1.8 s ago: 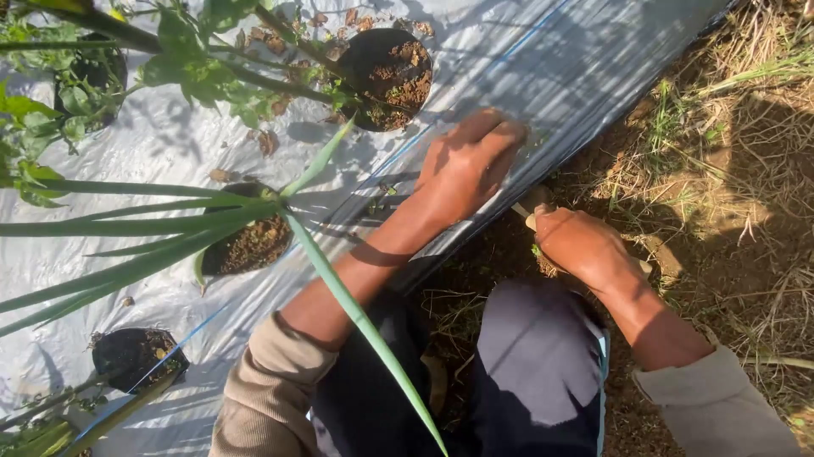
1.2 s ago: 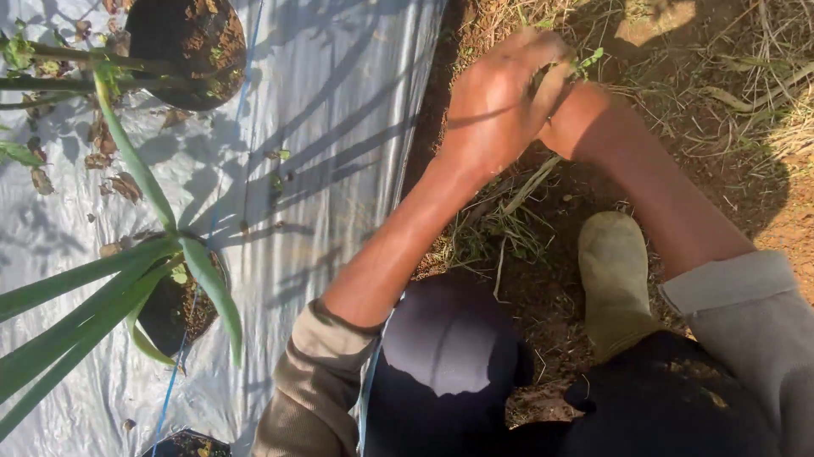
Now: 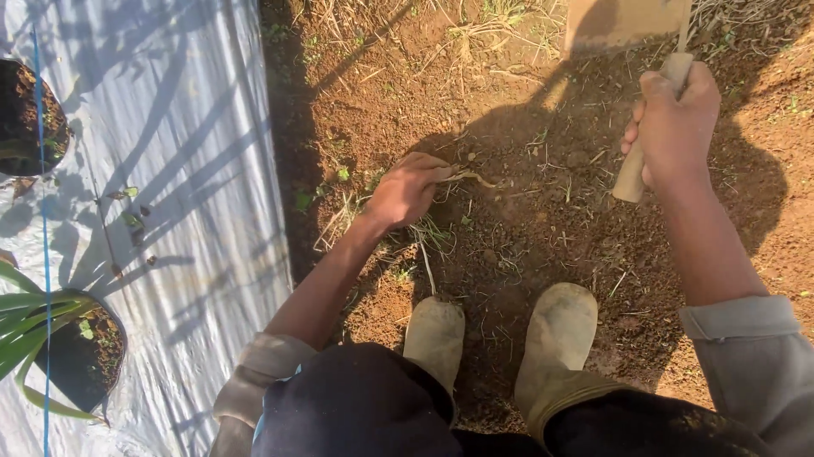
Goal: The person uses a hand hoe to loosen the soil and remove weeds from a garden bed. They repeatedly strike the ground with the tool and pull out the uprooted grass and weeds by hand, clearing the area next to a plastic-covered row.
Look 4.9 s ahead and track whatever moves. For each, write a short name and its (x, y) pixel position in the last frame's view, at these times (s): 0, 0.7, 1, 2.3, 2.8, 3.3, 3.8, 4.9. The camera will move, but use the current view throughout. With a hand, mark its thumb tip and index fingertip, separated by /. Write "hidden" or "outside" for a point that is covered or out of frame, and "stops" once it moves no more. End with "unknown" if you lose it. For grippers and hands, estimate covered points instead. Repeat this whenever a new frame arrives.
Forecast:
hand hoe with wooden handle: (679, 61) outside (589, 36) (561, 77) (502, 126) (544, 84) (554, 72) (621, 55)
clump of green weeds and stalks: (392, 213) (382, 179) (378, 181) (361, 185) stops
left hand: (433, 180)/(452, 173) (433, 162)/(448, 152) (425, 161)/(445, 156) (417, 161)/(442, 139) (424, 164)/(443, 146) (424, 166)/(440, 154) (424, 167)/(439, 157) (429, 173)/(440, 148)
right hand: (650, 76)/(651, 80) outside/(613, 7) (567, 60)/(564, 66) (538, 97)/(534, 100) (491, 146)/(489, 152) (528, 104)/(519, 109) (536, 90)/(533, 96) (591, 69)/(591, 76)

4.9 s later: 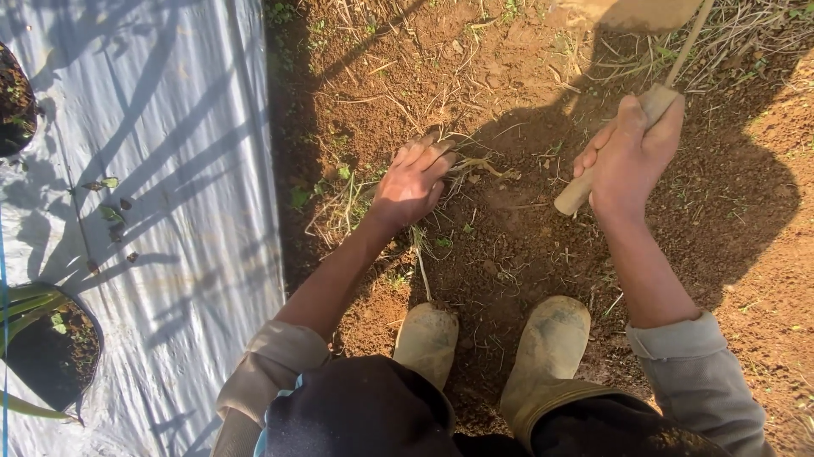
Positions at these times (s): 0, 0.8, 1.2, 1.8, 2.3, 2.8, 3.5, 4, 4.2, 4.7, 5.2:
hand hoe with wooden handle: (666, 88) (595, 122) (527, 172) (614, 1) (585, 30) (561, 14) (526, 142) (573, 87) (534, 163) (655, 175) (594, 217)
clump of green weeds and stalks: (369, 197) (368, 197) (363, 198) (360, 193) (359, 193) (358, 194) (356, 197) (357, 204) (353, 209) (364, 207) (364, 214)
left hand: (440, 182)/(454, 156) (437, 176)/(452, 165) (441, 177)/(467, 144) (459, 188)/(457, 150) (457, 189)/(457, 149) (456, 189)/(459, 149) (455, 189)/(466, 144) (450, 198)/(435, 158) (438, 198)/(425, 146) (449, 219)/(457, 187) (475, 236)/(477, 204)
right hand: (630, 98)/(631, 107) (572, 143)/(566, 134) (511, 191)/(504, 186) (591, 24)/(586, 30) (565, 48)/(568, 58) (542, 36)/(546, 44) (513, 160)/(506, 158) (556, 100)/(545, 101) (519, 175)/(511, 174) (633, 179)/(619, 182) (575, 230)/(568, 229)

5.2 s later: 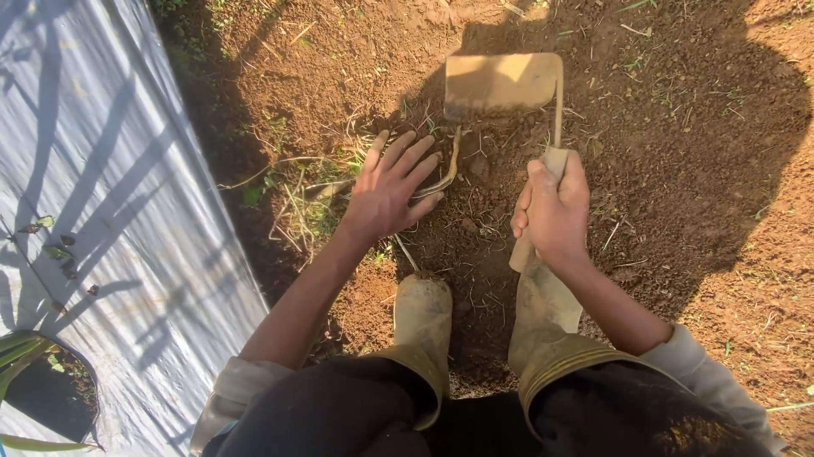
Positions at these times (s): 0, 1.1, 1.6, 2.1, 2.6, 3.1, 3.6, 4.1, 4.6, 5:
hand hoe with wooden handle: (557, 147) (699, 110) (697, 113) (765, 219) (618, 128) (743, 98) (505, 182) (741, 96) outside outside
left hand: (441, 195)/(437, 160) (533, 240)/(582, 199) (423, 179)/(424, 157) (449, 198)/(474, 190) (475, 216)/(483, 191) (462, 194)/(477, 161) (486, 183)/(504, 151) (433, 181)/(431, 175) (454, 207)/(454, 166) (687, 76)/(709, 58)
right hand: (539, 167)/(531, 167) (674, 123)/(672, 126) (670, 128)/(671, 134) (738, 232)/(748, 247) (598, 139)/(609, 145) (724, 99)/(710, 103) (485, 192)/(487, 199) (698, 111)/(701, 108) outside outside

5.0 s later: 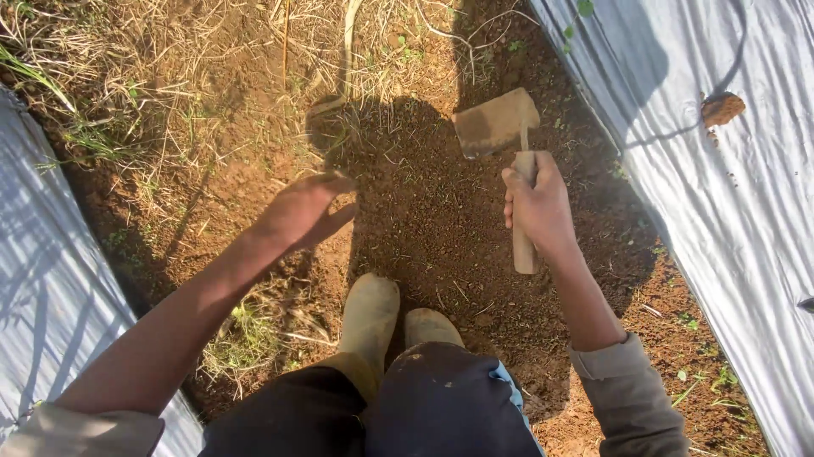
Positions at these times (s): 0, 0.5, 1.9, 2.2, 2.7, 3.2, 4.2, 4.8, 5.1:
hand hoe with wooden handle: (525, 152) (535, 198) (535, 95) (485, 107) (462, 144) (460, 84) (446, 71) (462, 61) (450, 73)
tangle of dry grass and roots: (413, 57) (413, 57) (382, 36) (374, 53) (363, 59) (352, 66) (362, 70) (362, 72) (363, 77)
left hand: (349, 203)/(359, 190) (507, 82)/(524, 27) (434, 94)/(433, 97) (438, 103)/(432, 110) (431, 108)/(437, 76) (412, 110)/(410, 80) (389, 93)/(390, 96) (393, 98)/(392, 104) (393, 104)/(393, 109)
right hand: (507, 171)/(511, 170) (521, 213)/(522, 215) (497, 108)/(494, 117) (464, 122)/(467, 121) (444, 157)/(445, 155) (442, 103)/(444, 99) (434, 91)/(434, 89) (440, 79)/(446, 75) (436, 93)/(437, 89)

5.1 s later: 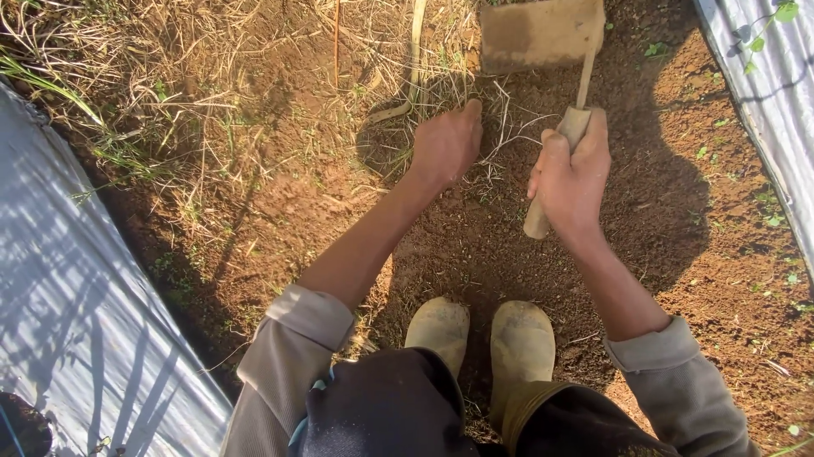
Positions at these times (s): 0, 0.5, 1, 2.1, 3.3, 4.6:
hand hoe with wooden handle: (579, 109) (590, 111) (567, 112) (520, 204) (665, 170) (663, 172)
tangle of dry grass and roots: (445, 99) (441, 106) (430, 120) (414, 158) (430, 134) (430, 134)
left hand: (474, 125)/(472, 130) (465, 137)/(463, 145) (469, 157)/(467, 160) (488, 212)/(495, 176) (534, 144)/(511, 147) (518, 148)/(519, 133)
right hand: (554, 134)/(556, 130) (560, 131)/(565, 126) (542, 134)/(545, 126) (504, 222)/(503, 221) (633, 184)/(637, 179) (627, 185)/(635, 182)

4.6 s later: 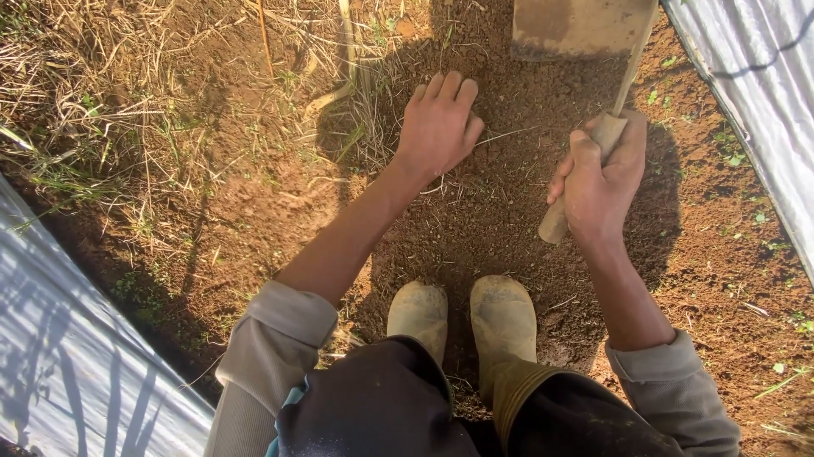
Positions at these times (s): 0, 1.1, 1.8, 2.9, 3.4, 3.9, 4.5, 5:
hand hoe with wooden handle: (616, 116) (553, 105) (437, 92) (418, 154) (442, 156) (488, 126) (359, 116) (352, 152)
tangle of dry grass and roots: (375, 108) (320, 126) (312, 143) (326, 161) (309, 178) (333, 186) (287, 254) (277, 242)
left hand: (471, 111)/(470, 95) (364, 123)/(349, 123) (355, 143)/(353, 153) (367, 163)/(367, 173) (350, 179)/(348, 182) (398, 207)/(405, 184) (293, 248)/(279, 226) (348, 223)/(322, 188)
right hand: (582, 136)/(588, 131) (534, 131)/(535, 123) (416, 115)/(417, 109) (405, 177)/(406, 176) (433, 179)/(427, 172) (475, 151)/(476, 145) (357, 141)/(351, 137) (348, 170)/(346, 167)

